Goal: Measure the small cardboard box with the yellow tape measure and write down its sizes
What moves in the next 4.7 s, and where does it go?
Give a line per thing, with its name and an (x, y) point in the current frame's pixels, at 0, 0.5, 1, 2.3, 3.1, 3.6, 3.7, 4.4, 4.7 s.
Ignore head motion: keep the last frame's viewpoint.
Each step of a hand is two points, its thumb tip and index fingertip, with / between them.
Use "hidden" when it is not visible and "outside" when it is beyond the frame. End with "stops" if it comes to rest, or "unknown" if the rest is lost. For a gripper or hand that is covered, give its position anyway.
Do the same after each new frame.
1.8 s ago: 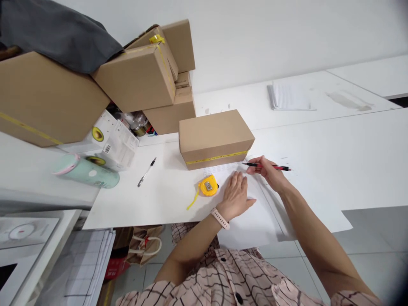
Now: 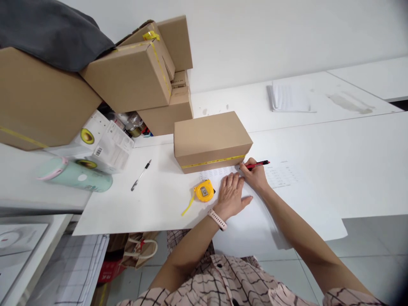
yellow tape measure: (204, 191) (204, 191) (204, 191) (209, 191) (198, 159) (154, 143) (153, 142) (163, 140) (164, 140)
red and black pen: (255, 165) (256, 165) (256, 164) (245, 190) (240, 195) stops
left hand: (253, 197)/(244, 178) (253, 197)/(244, 179) (252, 196)/(244, 179) (216, 200)/(213, 184) (189, 162)/(193, 155) (146, 138)/(151, 138) (147, 137)/(151, 137) (158, 134)/(163, 133) (158, 133)/(164, 133)
right hand: (240, 163)/(246, 169) (241, 163)/(247, 169) (242, 163)/(248, 169) (255, 183)/(242, 177) (213, 152)/(219, 157) (245, 122)/(247, 126) (242, 124)/(244, 128) (236, 125)/(240, 130) (236, 124)/(236, 129)

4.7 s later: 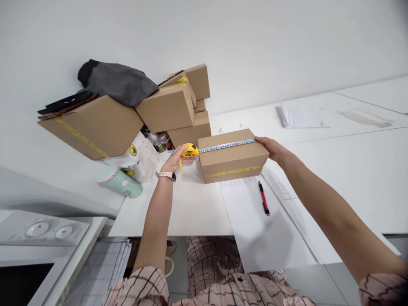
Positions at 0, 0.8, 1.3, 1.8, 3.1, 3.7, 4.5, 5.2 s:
yellow tape measure: (190, 152) (187, 153) (208, 176) (249, 179) (202, 191) (223, 185) (256, 212) (247, 217)
small cardboard box with yellow tape stripe: (233, 156) (228, 156) (224, 159) (224, 159) (230, 160) (233, 151) (232, 155) (231, 154)
left hand: (189, 146)/(192, 146) (186, 146)/(189, 147) (212, 182)/(215, 169) (251, 169)/(248, 172) (205, 189)/(199, 183) (227, 183)/(223, 172) (264, 209)/(256, 198) (261, 231)/(247, 204)
right hand: (253, 138)/(253, 142) (250, 139)/(252, 142) (250, 125)/(252, 130) (223, 131)/(223, 135) (262, 142)/(254, 141) (249, 124)/(246, 129) (247, 133)/(235, 130) (245, 133)/(246, 129)

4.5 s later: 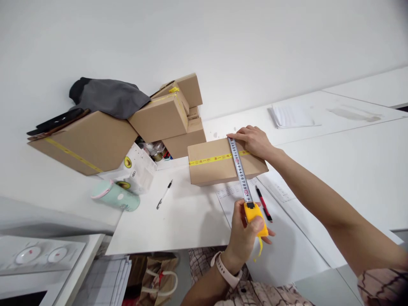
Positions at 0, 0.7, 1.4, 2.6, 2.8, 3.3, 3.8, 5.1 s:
yellow tape measure: (255, 219) (246, 225) (249, 238) (226, 211) (222, 207) (218, 207) stops
red and black pen: (263, 203) (263, 203) (263, 203) (265, 203) (267, 200) (276, 172) (274, 173) (273, 172)
small cardboard box with yellow tape stripe: (226, 162) (226, 161) (217, 167) (216, 159) stops
left hand: (261, 217)/(253, 205) (261, 240)/(245, 211) (264, 258)/(249, 224) (233, 218)/(220, 197) (224, 212)/(219, 195) (282, 210)/(271, 192) (284, 206)/(269, 190) (282, 204)/(267, 188)
right hand: (239, 138)/(228, 135) (237, 139)/(239, 134) (237, 166)/(242, 159) (256, 193)/(259, 192) (264, 189)/(259, 188) (260, 169)/(264, 174) (259, 174)/(263, 176) (261, 176)/(266, 179)

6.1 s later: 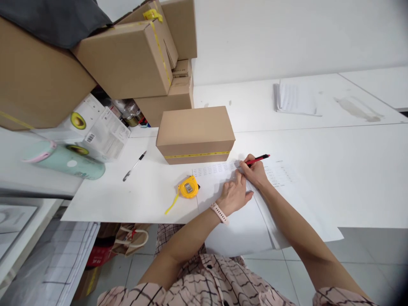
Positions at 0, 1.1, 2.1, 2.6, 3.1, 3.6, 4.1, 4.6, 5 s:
yellow tape measure: (189, 188) (189, 188) (204, 204) (149, 180) (133, 129) (140, 126) (141, 128) (140, 128) (137, 144)
red and black pen: (254, 160) (254, 160) (247, 201) stops
small cardboard box with yellow tape stripe: (196, 135) (196, 135) (196, 135) (196, 135) (196, 135) (196, 135) (192, 139) (187, 142) (140, 155)
left hand: (252, 192)/(243, 176) (252, 193)/(244, 175) (206, 208)/(202, 189) (152, 185)/(149, 165) (130, 124)/(124, 119) (135, 121)/(141, 122) (135, 121)/(139, 123) (134, 122)/(137, 124) (136, 145)/(127, 136)
right hand: (241, 162)/(245, 166) (243, 161)/(247, 165) (220, 192)/(212, 189) (240, 161)/(241, 160) (223, 121)/(225, 119) (219, 122)/(220, 124) unknown

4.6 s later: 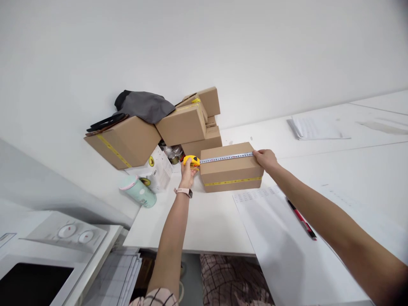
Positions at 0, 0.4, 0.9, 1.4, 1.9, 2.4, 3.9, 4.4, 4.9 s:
yellow tape measure: (191, 162) (197, 170) (216, 190) (215, 213) (211, 202) (208, 188) (181, 193) (197, 189) (243, 217)
small cardboard box with yellow tape stripe: (231, 167) (209, 173) (209, 173) (209, 173) (209, 173) (209, 173) (215, 175) (231, 167) (230, 170)
left hand: (191, 157)/(190, 158) (200, 169)/(191, 165) (212, 189)/(206, 176) (216, 227)/(212, 204) (202, 194)/(215, 194) (202, 176)/(211, 180) (180, 188)/(182, 184) (202, 186)/(199, 177) (245, 214)/(243, 202)
right hand: (252, 153)/(254, 157) (254, 146)/(254, 149) (228, 169)/(222, 177) (218, 193)/(223, 194) (216, 143)/(215, 148) (216, 151)/(218, 155) (240, 174)/(239, 163) (248, 145)/(245, 147) (249, 151)/(235, 145)

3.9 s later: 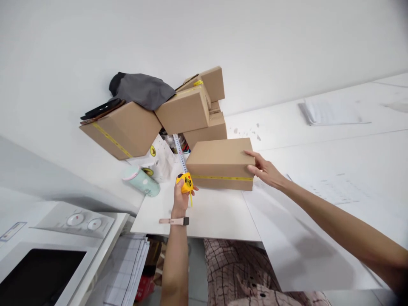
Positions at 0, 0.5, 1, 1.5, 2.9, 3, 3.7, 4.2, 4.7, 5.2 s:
yellow tape measure: (185, 183) (201, 179) (249, 207) (252, 212) (245, 230) (253, 240) (227, 182) (220, 155) stops
red and black pen: (313, 208) (313, 208) (313, 208) (313, 208) (313, 208) (313, 208) (311, 194) (311, 198) (351, 191) (264, 188)
small cardboard box with yellow tape stripe: (221, 164) (238, 156) stops
left hand: (183, 178)/(185, 174) (207, 177)/(203, 166) (253, 205)/(250, 192) (259, 209)/(251, 194) (257, 242)/(245, 212) (263, 261)/(253, 223) (241, 194)/(221, 170) (230, 162)/(223, 148) (276, 229)/(270, 204) (268, 221)/(260, 202)
right hand: (248, 163)/(246, 151) (257, 132)/(254, 134) (258, 137)/(242, 132) (251, 139)/(237, 137) (284, 149)/(271, 144) (293, 153)/(278, 154) (302, 189)/(306, 193) (304, 194)/(310, 201) (318, 183)/(304, 179) (249, 184)/(251, 188)

